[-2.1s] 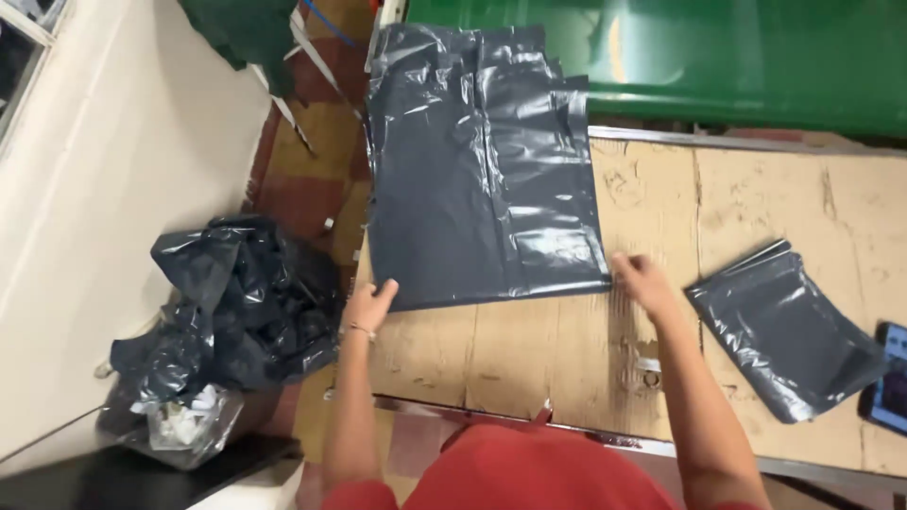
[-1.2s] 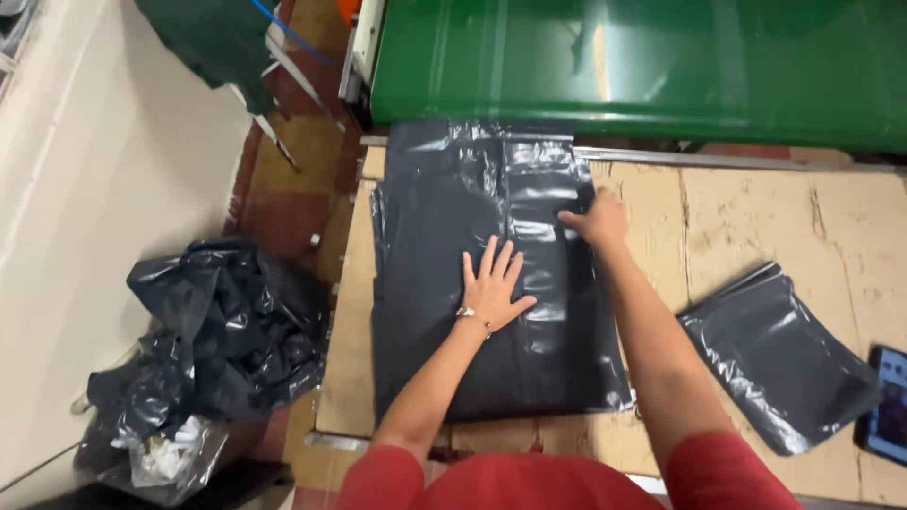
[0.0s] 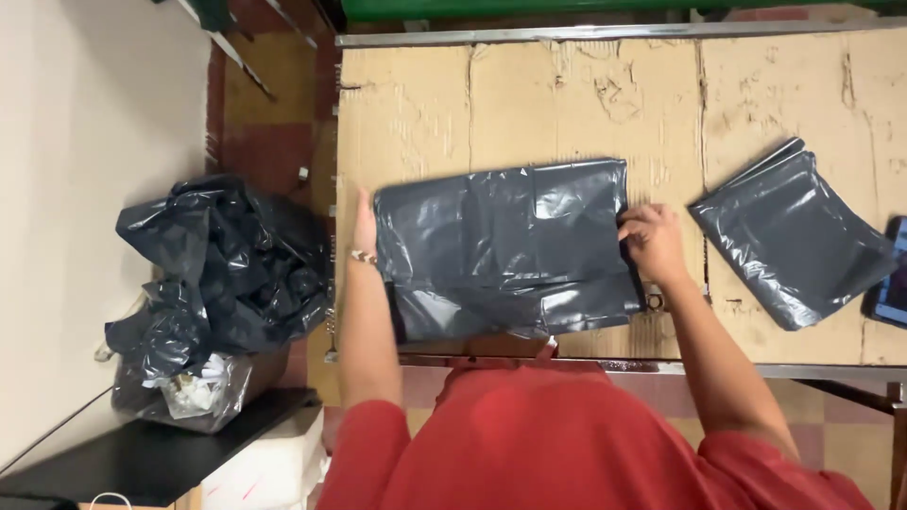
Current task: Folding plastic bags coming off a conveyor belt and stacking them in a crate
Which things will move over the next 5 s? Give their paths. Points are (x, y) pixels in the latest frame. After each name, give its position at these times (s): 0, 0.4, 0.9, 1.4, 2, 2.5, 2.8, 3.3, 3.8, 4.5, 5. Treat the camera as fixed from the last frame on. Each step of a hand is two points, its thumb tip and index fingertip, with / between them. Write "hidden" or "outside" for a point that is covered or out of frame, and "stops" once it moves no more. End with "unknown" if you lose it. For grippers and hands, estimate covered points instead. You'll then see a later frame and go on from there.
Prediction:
black plastic bag: (506, 251) (506, 274) (508, 283) (502, 268) (543, 267) (559, 272) (651, 348) (832, 494) (837, 462) outside outside
black plastic bag: (791, 237) (791, 237) (791, 237) (791, 237) (791, 237) (800, 243) (768, 242) (755, 242) (797, 278) hidden hidden
left hand: (385, 179)/(387, 178) (408, 251)/(381, 238) (441, 376)/(448, 365) (459, 365)/(451, 335) (481, 233)/(467, 236) (513, 241)/(501, 235) (589, 358)/(581, 337) (749, 498)/(759, 492) (784, 470)/(772, 433) outside (897, 255)/(906, 239)
right hand: (626, 230)/(621, 235) (499, 245)/(508, 203) (584, 368)/(582, 329) (571, 281)/(585, 269) (595, 299)/(573, 303) (794, 248)/(849, 207) (762, 245)/(829, 204) (795, 219)/(825, 204) (862, 257)/(868, 240) outside outside

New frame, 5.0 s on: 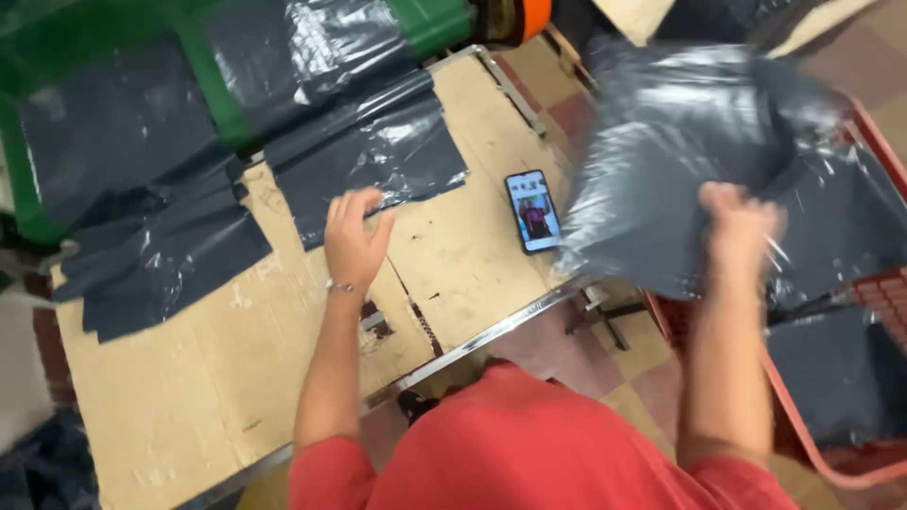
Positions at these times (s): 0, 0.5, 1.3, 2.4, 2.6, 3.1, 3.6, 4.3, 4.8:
black plastic bag: (333, 113) (340, 97) (342, 104) (401, 234) (396, 252) (398, 199) (401, 193) (403, 235) (403, 250)
left hand: (389, 212)/(379, 201) (365, 231)/(335, 207) (411, 298)/(415, 296) (342, 382)/(310, 350) (274, 409)/(329, 376) (317, 213)/(300, 193) (409, 190)/(393, 171) (305, 238)/(297, 234) (416, 332)/(405, 335)
right hand: (713, 198)/(715, 200) (755, 177)/(786, 175) (412, 134)/(423, 110) (576, 271)/(567, 265) (589, 246)/(580, 242) (438, 125)/(449, 125) (407, 105)/(417, 84) (490, 240)/(471, 233) (415, 331)/(400, 307)

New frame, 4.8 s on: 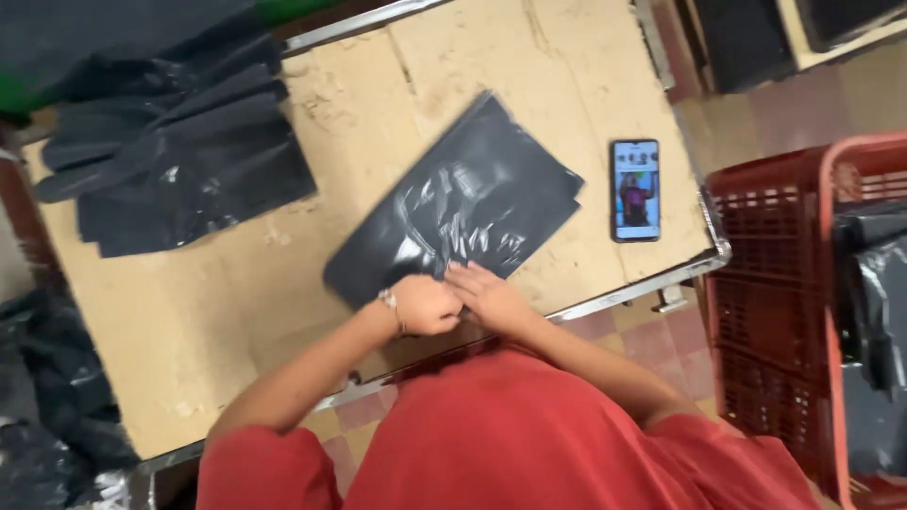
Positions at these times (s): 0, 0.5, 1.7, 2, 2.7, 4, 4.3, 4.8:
black plastic bag: (461, 213) (495, 192) stops
black plastic bag: (163, 135) (163, 135) (192, 228) (192, 258) (180, 225) (232, 252) (248, 257) (267, 230)
left hand: (464, 312)/(448, 308) (435, 196)/(420, 202) (235, 275)/(235, 276) (175, 358)/(183, 369) outside (110, 241)/(136, 237) (225, 198)/(189, 162) (141, 222)/(128, 213)
right hand: (459, 305)/(447, 278) (548, 232)/(547, 248) (315, 232)/(331, 229) (352, 277)/(357, 241) (335, 108)/(348, 102) (358, 225)/(350, 229) (287, 180)/(283, 157) (301, 161)/(295, 134)

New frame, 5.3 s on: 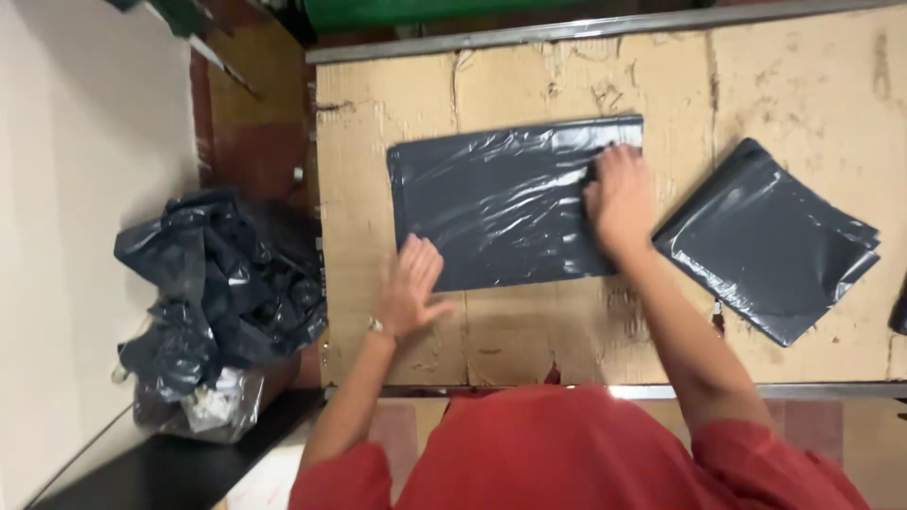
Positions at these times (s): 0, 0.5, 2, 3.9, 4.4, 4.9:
black plastic bag: (513, 205) (509, 273) (765, 247) outside outside outside
left hand: (451, 295)/(435, 253) (459, 264)/(478, 298) (721, 197)/(684, 176) outside outside (307, 468)/(308, 467)
right hand: (567, 201)/(577, 166) (544, 337)/(536, 333) (820, 287)/(835, 288) unknown

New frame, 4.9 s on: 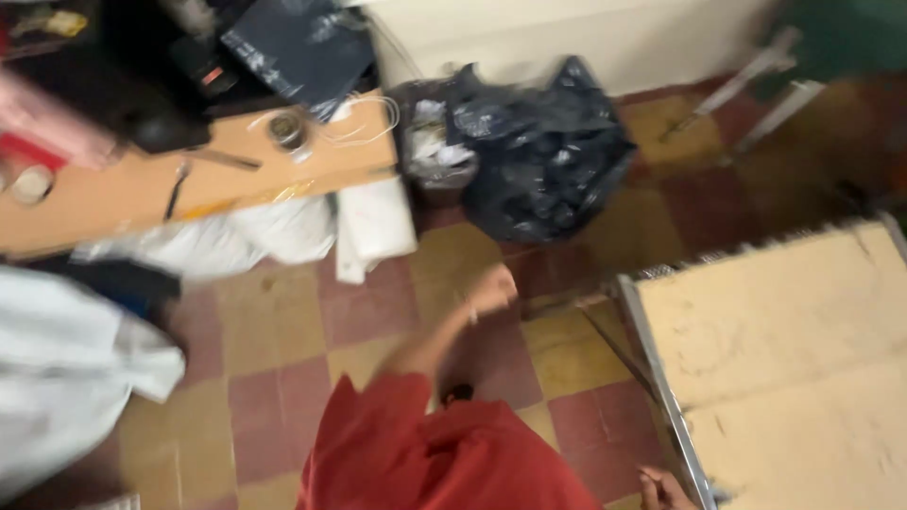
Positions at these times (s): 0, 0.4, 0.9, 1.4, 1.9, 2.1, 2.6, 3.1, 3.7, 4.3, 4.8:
left hand: (511, 293)/(513, 294) outside outside outside outside outside outside (864, 445)/(804, 395) outside outside outside
right hand: (646, 474)/(641, 465) outside outside outside outside outside outside outside outside outside outside

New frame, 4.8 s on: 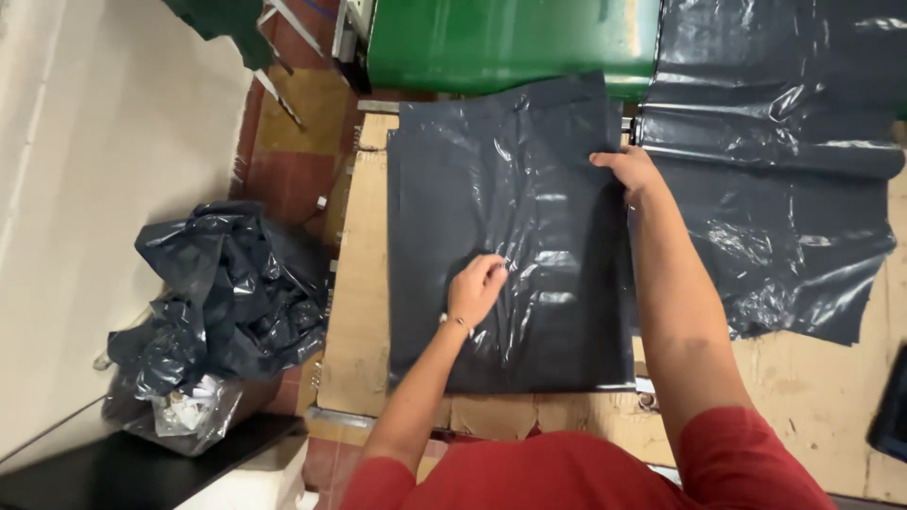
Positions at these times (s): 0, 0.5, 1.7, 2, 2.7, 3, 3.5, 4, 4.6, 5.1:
black plastic bag: (507, 241) (511, 320) (510, 341) (509, 343) (513, 338) (475, 334) (460, 320) stops
black plastic bag: (772, 170) (772, 170) (772, 170) (772, 170) (772, 170) (752, 241) (763, 228) (749, 296) (754, 413) (842, 466)
left hand: (503, 270)/(503, 263) (370, 236)/(373, 227) (425, 407)/(416, 385) (450, 446)/(443, 443) (452, 318)/(443, 323) (488, 280)/(474, 269) (750, 416)/(738, 408) (686, 322)/(684, 323) (609, 432)/(628, 424) (680, 458)/(672, 479)
right hand: (582, 161)/(593, 152) (620, 329)/(620, 318) (582, 409)/(578, 393) (470, 427)/(460, 396) (622, 416)/(605, 409) (892, 297)/outside (839, 266)/(876, 285) outside (884, 505)/(878, 492) outside

